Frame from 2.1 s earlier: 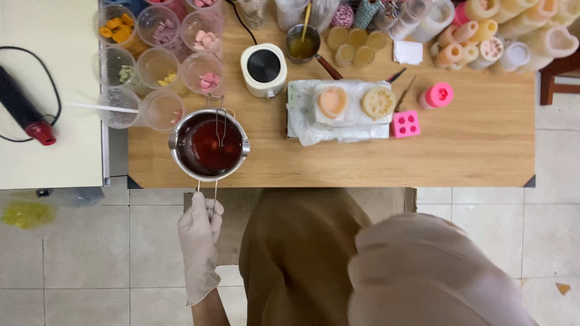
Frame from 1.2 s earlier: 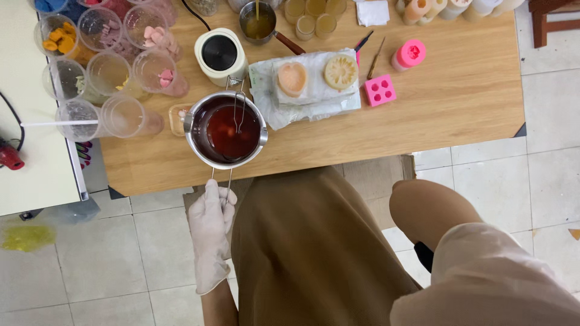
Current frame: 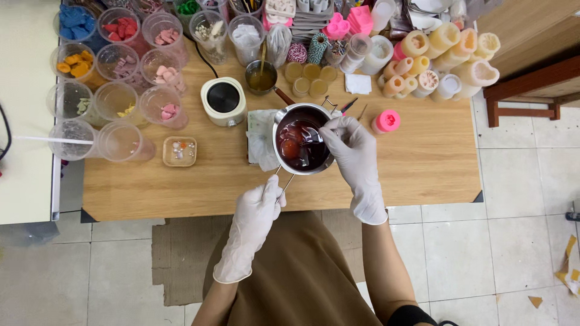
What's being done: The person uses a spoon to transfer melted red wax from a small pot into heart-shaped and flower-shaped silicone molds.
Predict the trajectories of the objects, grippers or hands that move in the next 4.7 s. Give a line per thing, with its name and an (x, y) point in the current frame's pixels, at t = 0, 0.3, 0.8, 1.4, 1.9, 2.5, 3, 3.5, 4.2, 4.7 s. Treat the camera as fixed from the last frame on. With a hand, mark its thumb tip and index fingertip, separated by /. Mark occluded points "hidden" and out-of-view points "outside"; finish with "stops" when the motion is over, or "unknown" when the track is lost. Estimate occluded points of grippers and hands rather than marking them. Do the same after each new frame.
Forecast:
steel melting pot with red wax: (304, 139) (313, 132) (319, 128) (324, 127) (317, 114) (304, 107) (299, 106) (288, 105) (279, 109) (292, 113)
metal spoon with wire handle: (318, 135) (326, 128) (338, 132) (341, 132) (340, 115) (336, 112) (346, 111) (348, 117) (348, 114) (356, 107)
left hand: (275, 180)/(283, 204) (284, 170)/(288, 198) (292, 166)/(294, 192) (298, 163)/(298, 188) (291, 148)/(295, 174) (280, 142)/(288, 162) (276, 140)/(286, 160) (264, 142)/(275, 160) (257, 149)/(267, 172) (269, 152)/(278, 173)
right hand: (322, 131)/(324, 129) (339, 132)/(334, 124) (359, 122)/(352, 124) (368, 117)/(360, 121) (368, 100)/(359, 105) (361, 97)/(355, 102) (375, 98)/(366, 102) (370, 105)/(365, 106) (352, 120)/(355, 119) (388, 100)/(380, 102)

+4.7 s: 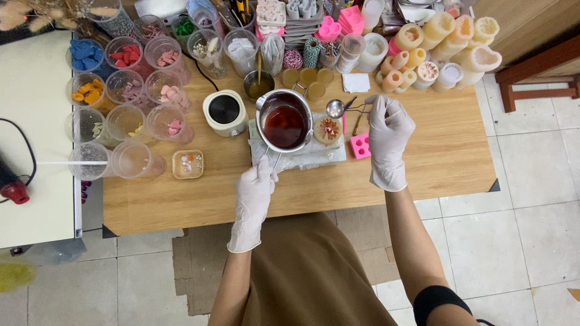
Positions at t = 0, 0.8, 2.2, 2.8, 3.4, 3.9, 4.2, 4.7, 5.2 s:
steel melting pot with red wax: (285, 120) (305, 126) (303, 116) (298, 113) (291, 115) (285, 116) (290, 118) (306, 119) (308, 118)
metal spoon with wire handle: (346, 109) (324, 127) (338, 116) (348, 119) (345, 119) (345, 118) (339, 108) (324, 124) (326, 124)
left hand: (265, 160)/(275, 180) (283, 163)/(289, 186) (283, 151)/(292, 173) (278, 148)/(287, 171) (269, 151)/(281, 170) (263, 153)/(276, 172) (268, 153)/(279, 173) (283, 154)/(292, 176) (284, 153)/(292, 176)
right hand: (377, 99)/(369, 102) (340, 116)/(337, 118) (362, 99)/(355, 106) (376, 101)/(367, 107) (355, 112)/(354, 113) (351, 120)/(354, 120) (374, 99)/(365, 102) (341, 110)/(338, 112) (345, 108)/(339, 112)

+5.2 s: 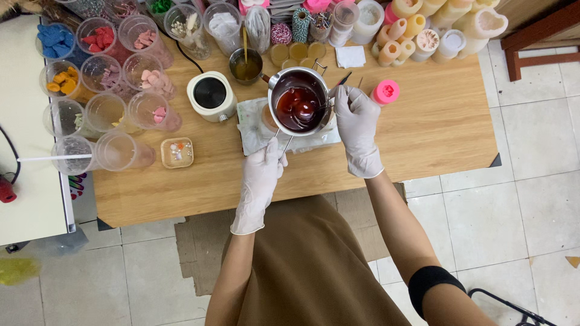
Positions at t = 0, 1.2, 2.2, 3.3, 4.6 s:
steel melting pot with red wax: (298, 101) (288, 102) (274, 99) (289, 102) (293, 100)
metal spoon with wire handle: (318, 108) (327, 101) (333, 98) (310, 105) (317, 101)
left hand: (275, 141)/(284, 164) (268, 140)/(279, 162) (254, 139)/(269, 153) (267, 142)/(279, 159) (272, 139)/(282, 161)
right hand: (338, 89)/(332, 94) (356, 80)/(348, 86) (337, 100)/(339, 100) (320, 92)/(319, 93) (339, 80)/(334, 89)

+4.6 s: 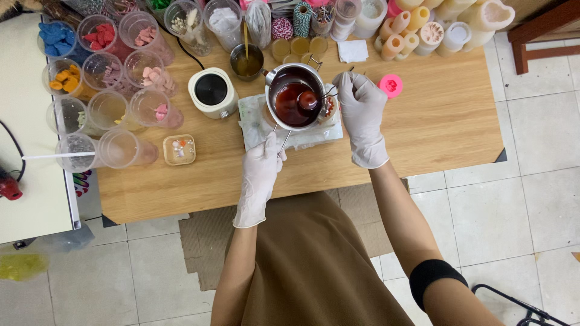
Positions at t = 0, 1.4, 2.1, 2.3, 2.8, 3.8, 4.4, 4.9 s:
steel melting pot with red wax: (295, 96) (276, 93) (270, 94) (268, 96) (266, 100) (255, 114) (254, 116) (279, 109)
metal spoon with wire handle: (319, 97) (335, 98) (331, 99) (339, 93) (328, 79) (263, 109) (266, 118) (292, 108)
left hand: (273, 135)/(284, 158) (255, 133)/(270, 146) (250, 136)/(266, 156) (246, 138)/(262, 159) (246, 141)/(260, 162) (239, 158)/(254, 179) (239, 160)/(255, 184) (260, 154)/(273, 176)
right hand: (342, 76)/(336, 85) (350, 83)/(350, 86) (333, 110)/(331, 105) (355, 84)/(354, 85) (372, 45)/(359, 61) (277, 107)/(271, 106) (284, 95)/(281, 100) (320, 86)/(311, 90)

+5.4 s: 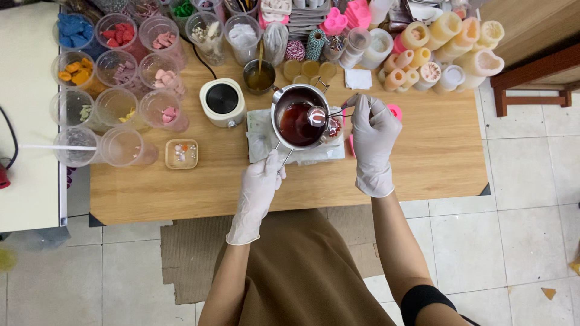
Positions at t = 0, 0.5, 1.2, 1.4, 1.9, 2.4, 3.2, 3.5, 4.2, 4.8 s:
steel melting pot with red wax: (300, 117) (278, 110) (267, 113) (268, 114) (272, 116) (272, 122) (270, 120) (269, 118) (265, 115) (251, 113)
metal spoon with wire handle: (328, 115) (349, 119) (341, 116) (339, 118) (341, 106) (289, 123) (290, 119) (289, 119) (290, 117) (305, 122)
left hand: (275, 153)/(284, 174) (255, 149)/(267, 169) (244, 153)/(258, 173) (246, 153)/(258, 174) (249, 155)/(261, 177) (252, 161)/(259, 187) (251, 160)/(258, 186) (250, 159)/(259, 184) (246, 155)/(256, 177) (235, 152)/(247, 173)
right hand: (361, 100)/(351, 104) (377, 104)/(370, 109) (346, 120)/(347, 118) (343, 127)/(344, 122) (379, 89)/(367, 96) (301, 113)/(300, 113) (309, 98)/(305, 105) (308, 97)/(304, 103) (312, 95)/(307, 101) (324, 103)/(320, 110)

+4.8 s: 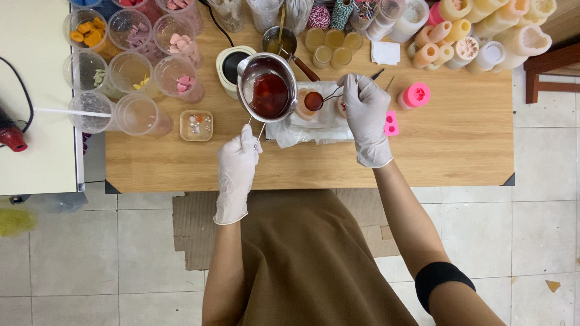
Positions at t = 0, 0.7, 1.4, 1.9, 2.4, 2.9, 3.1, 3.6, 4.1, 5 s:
steel melting pot with red wax: (266, 87) (264, 85) (276, 89) (287, 89) (288, 90) (274, 89) (269, 88) (264, 89) (266, 88) (287, 89)
metal spoon with wire handle: (324, 99) (317, 97) (303, 90) (307, 93) (309, 93) (315, 92) (320, 96) (322, 93) (327, 86) (306, 92)
left hand: (249, 128)/(260, 150) (246, 128)/(257, 148) (256, 130)/(265, 153) (265, 130)/(273, 157) (266, 129)/(273, 157) (256, 129)/(264, 155) (250, 129)/(260, 154) (245, 129)/(257, 150) (247, 129)/(258, 150) (265, 129)/(272, 155)
right hand: (347, 79)/(341, 86) (324, 114)/(321, 110) (316, 84)/(313, 83) (327, 76)/(322, 80) (332, 71)/(326, 78) (343, 70)/(335, 78) (348, 74)/(341, 80) (331, 89)/(333, 86) (350, 76)/(346, 78) (330, 70)/(323, 77)

